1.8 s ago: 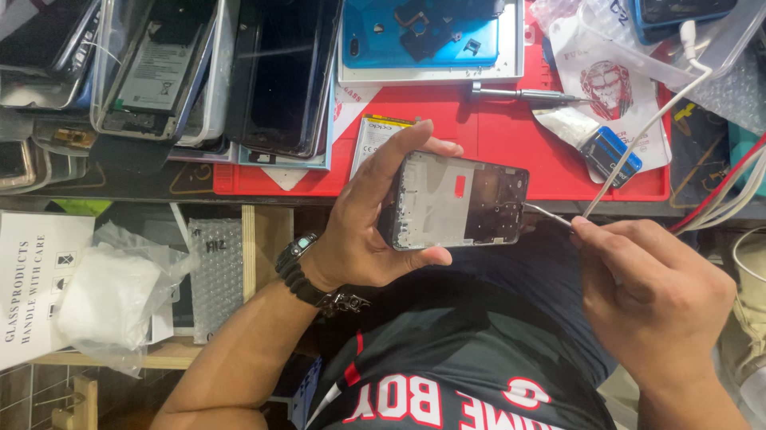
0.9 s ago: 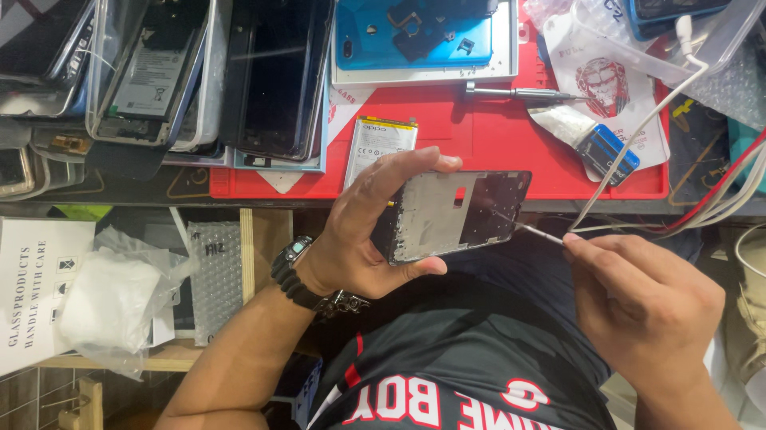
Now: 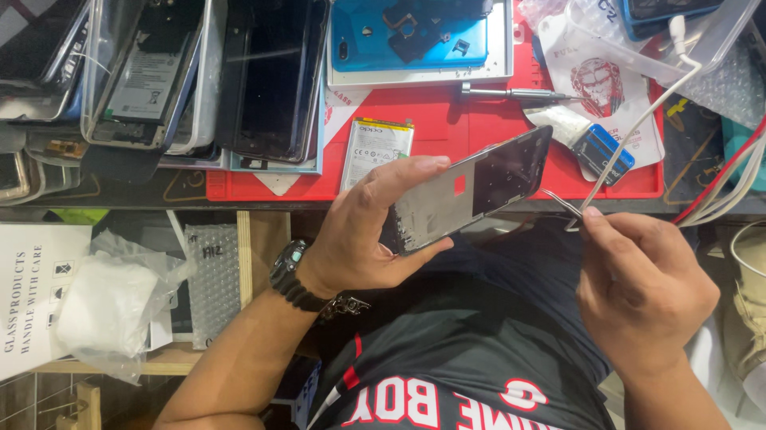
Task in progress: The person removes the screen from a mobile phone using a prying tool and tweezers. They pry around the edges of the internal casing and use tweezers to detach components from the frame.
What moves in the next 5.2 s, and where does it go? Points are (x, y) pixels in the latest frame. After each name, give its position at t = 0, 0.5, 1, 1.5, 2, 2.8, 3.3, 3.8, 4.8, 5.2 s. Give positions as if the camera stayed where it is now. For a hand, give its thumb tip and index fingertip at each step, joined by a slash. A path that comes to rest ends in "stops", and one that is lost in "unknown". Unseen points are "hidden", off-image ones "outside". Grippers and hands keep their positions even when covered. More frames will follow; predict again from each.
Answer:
curved metal tweezers: (576, 213) (567, 213) (575, 209) (544, 224) (521, 238) (502, 247) (533, 229) (562, 213) (534, 229) (536, 226)
left hand: (446, 247)/(428, 170) (453, 247)/(429, 193) (452, 244)/(430, 192) (455, 246)/(425, 198) (456, 242)/(424, 195) (456, 240)/(425, 187) stops
right hand: (593, 229)/(589, 217) (587, 249)/(580, 220) (596, 230)/(591, 212) (562, 239)/(557, 221) (535, 258)/(536, 242) (519, 268)/(517, 252) (546, 249)/(544, 229) (567, 235)/(572, 221) (545, 253)/(547, 239) (544, 247)/(547, 230)

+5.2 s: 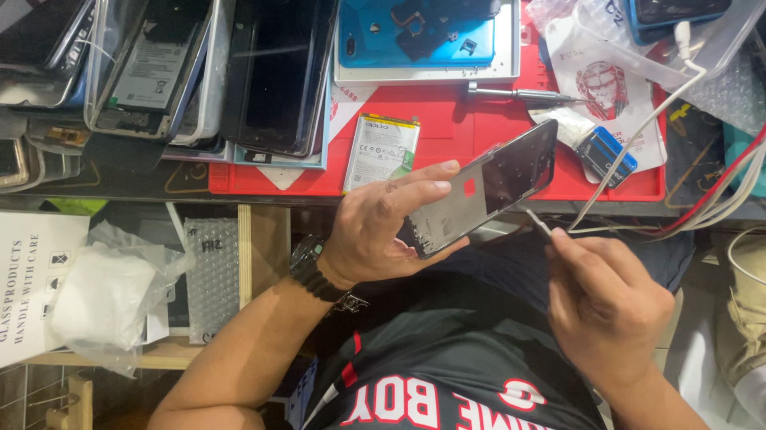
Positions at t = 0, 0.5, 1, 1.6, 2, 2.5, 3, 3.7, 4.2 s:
black and silver phone frame: (481, 189) (484, 190) (481, 193) (466, 220) (492, 245) (485, 224) (485, 222) (480, 222) (473, 209)
curved metal tweezers: (545, 228) (524, 240) (530, 258) (560, 265) (599, 256) (544, 223) (545, 221) (589, 263) (585, 238)
left hand: (467, 243)/(440, 187) (467, 238)/(441, 186) (472, 254)/(435, 218) (482, 307)/(492, 323) (473, 231)/(480, 232) (460, 214)/(474, 201) (466, 211)/(479, 200) (468, 215)/(479, 203) (452, 201)/(464, 189)
right hand: (552, 250)/(556, 232) (538, 266)/(537, 249) (506, 276)/(516, 256) (512, 291)/(543, 274) (579, 269)/(589, 240) (562, 234)/(559, 217) (567, 235)/(561, 218) (625, 284)/(612, 263) (620, 250)/(604, 241)

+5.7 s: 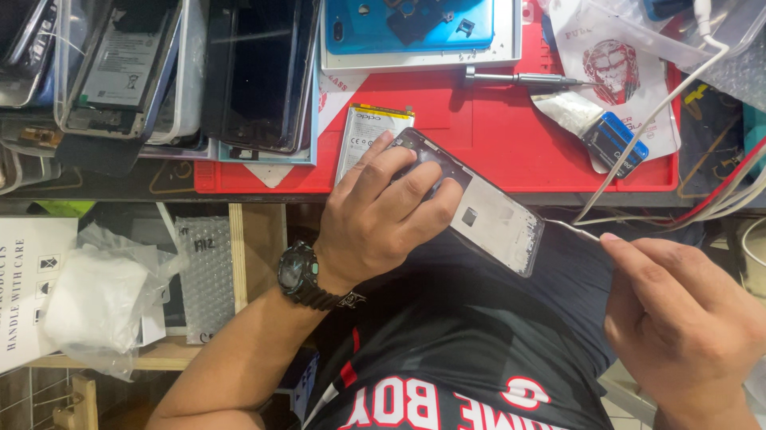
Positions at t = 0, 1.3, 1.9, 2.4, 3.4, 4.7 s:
black and silver phone frame: (463, 202) (462, 202) (464, 204) (463, 202) (455, 188) (452, 180)
curved metal tweezers: (591, 236) (583, 229) (583, 229) (584, 232) (583, 210) (584, 208)
right hand: (638, 261)/(613, 243) (620, 250)/(602, 236) (629, 249)/(603, 233) (629, 256)/(600, 234) (624, 226)/(607, 219) (621, 220)/(608, 209)

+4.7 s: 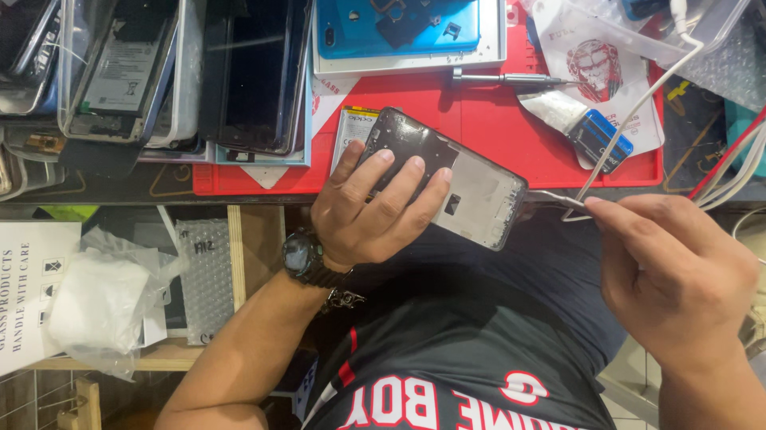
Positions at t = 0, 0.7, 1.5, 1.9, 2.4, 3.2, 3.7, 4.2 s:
black and silver phone frame: (445, 178) (444, 179) (459, 194) (464, 201) (467, 175) (469, 179) (469, 179) (476, 184)
curved metal tweezers: (574, 203) (566, 209) (546, 188) (549, 190) (586, 238) (534, 314) (603, 281) (591, 203)
left hand: (426, 183)/(448, 175) (430, 183)/(447, 174) (437, 192)/(453, 173) (421, 208)/(450, 165) (456, 217)/(451, 154) (506, 310)/(518, 300) (508, 308)/(552, 290) (464, 212)/(501, 190)
right hand: (610, 214)/(598, 204) (613, 229)/(586, 212) (590, 209)/(564, 187) (569, 202)/(566, 174) (592, 268)/(595, 236) (548, 326)/(539, 316) (604, 295)/(613, 282) (625, 219)/(612, 206)

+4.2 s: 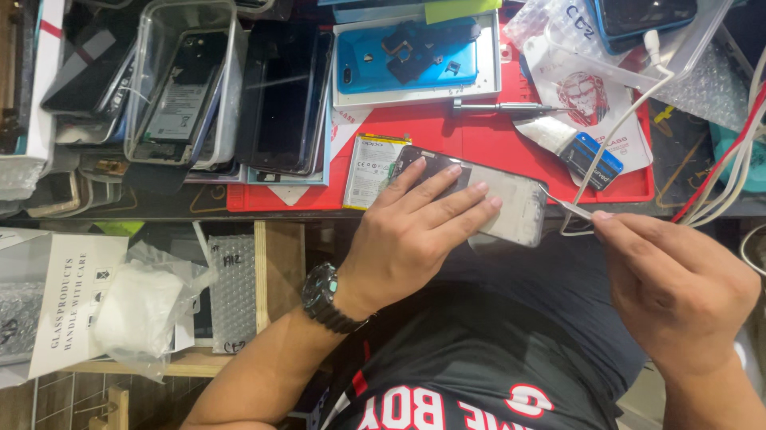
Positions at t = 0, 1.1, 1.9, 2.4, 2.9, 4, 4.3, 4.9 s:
curved metal tweezers: (582, 213) (565, 204) (529, 193) (531, 192) (530, 195) (508, 186) (493, 179) (497, 182)
right hand: (615, 227)/(600, 215) (616, 239)/(578, 209) (574, 227)/(539, 197) (578, 232)/(545, 198) (577, 239)/(542, 198) (549, 224)/(523, 196) (540, 217)/(508, 187) (533, 203)/(505, 184)

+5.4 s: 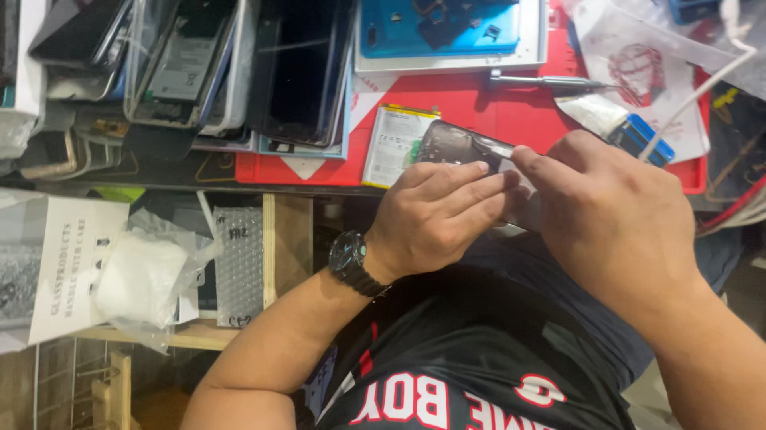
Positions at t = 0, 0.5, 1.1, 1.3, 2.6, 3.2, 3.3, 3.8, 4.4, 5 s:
black and silver phone frame: (497, 176) (502, 179) (513, 176) (509, 177) (500, 214) (498, 216) (501, 214) stops
curved metal tweezers: (505, 152) (602, 188) (629, 222) (642, 215) (584, 200) (576, 197) (577, 201) (581, 202) (581, 196) (578, 195)
left hand: (494, 206)/(505, 193) (505, 208)/(525, 187) (500, 222)/(530, 184) (502, 218)/(536, 165) (530, 253)/(528, 168) (528, 252)/(525, 166) (527, 250)/(526, 164) (529, 249)/(530, 162) stops
right hand: (521, 201)/(517, 153) (639, 207)/(617, 187) (665, 253)/(650, 227) (678, 241)/(667, 218) (619, 271)/(593, 209) (616, 254)/(585, 203) (621, 258)/(589, 209) stops

